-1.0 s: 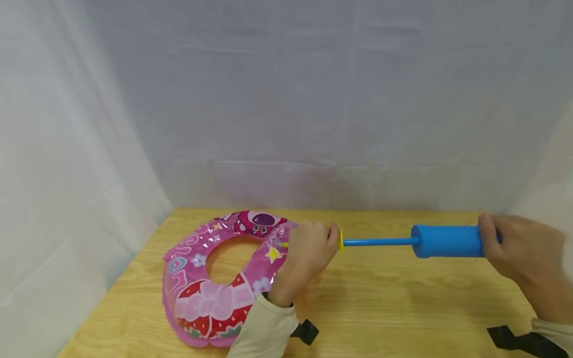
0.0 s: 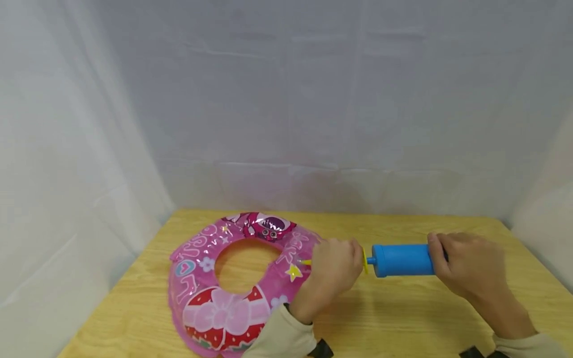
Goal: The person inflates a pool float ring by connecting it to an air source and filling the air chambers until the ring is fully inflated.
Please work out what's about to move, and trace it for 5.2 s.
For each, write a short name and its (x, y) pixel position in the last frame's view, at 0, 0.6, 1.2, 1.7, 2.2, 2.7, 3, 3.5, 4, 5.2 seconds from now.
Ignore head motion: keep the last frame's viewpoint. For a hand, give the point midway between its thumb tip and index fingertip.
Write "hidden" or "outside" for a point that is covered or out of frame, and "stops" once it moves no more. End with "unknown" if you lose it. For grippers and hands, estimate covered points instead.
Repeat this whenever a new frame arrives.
blue and yellow hand pump: hidden (388, 262) (413, 268) (423, 268) (421, 268) (417, 270) (413, 268) (403, 268) (401, 269) (396, 269)

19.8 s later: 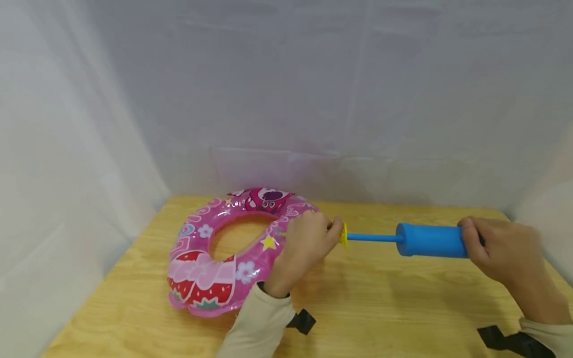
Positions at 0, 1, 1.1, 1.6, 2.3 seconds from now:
blue and yellow hand pump: (415, 240) (433, 238) (434, 238) (420, 238) (404, 240)
right hand: (458, 230) (475, 229) (475, 230) (462, 230) (443, 235)

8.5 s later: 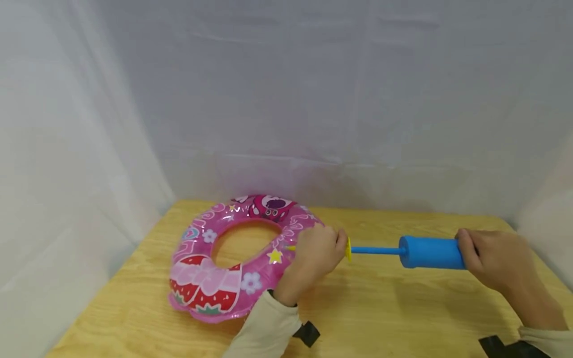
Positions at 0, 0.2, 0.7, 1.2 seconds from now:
blue and yellow hand pump: (419, 252) (407, 252) (375, 255) (373, 255)
right hand: (453, 241) (445, 241) (406, 243) (399, 244)

